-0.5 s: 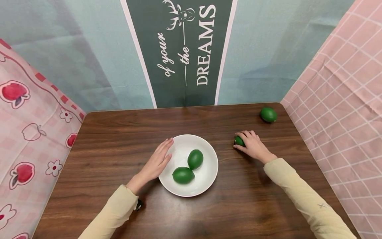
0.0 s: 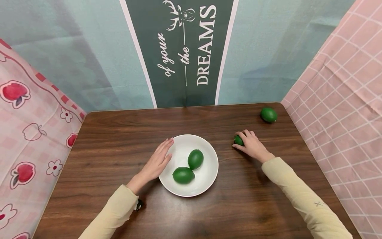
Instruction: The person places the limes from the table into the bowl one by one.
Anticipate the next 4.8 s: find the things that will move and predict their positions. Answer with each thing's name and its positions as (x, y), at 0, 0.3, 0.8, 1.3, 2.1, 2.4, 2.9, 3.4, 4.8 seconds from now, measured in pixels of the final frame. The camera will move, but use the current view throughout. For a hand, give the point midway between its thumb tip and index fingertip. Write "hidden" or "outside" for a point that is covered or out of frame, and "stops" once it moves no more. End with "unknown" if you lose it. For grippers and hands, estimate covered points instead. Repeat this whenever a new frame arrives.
green lime: (241, 140) (241, 140) (241, 140) (241, 140) (239, 139) (238, 139) (236, 139) (232, 140) (226, 140)
right hand: (240, 141) (240, 140) (241, 141) (241, 141) (238, 140) (236, 140) (234, 140) (231, 141) (223, 142)

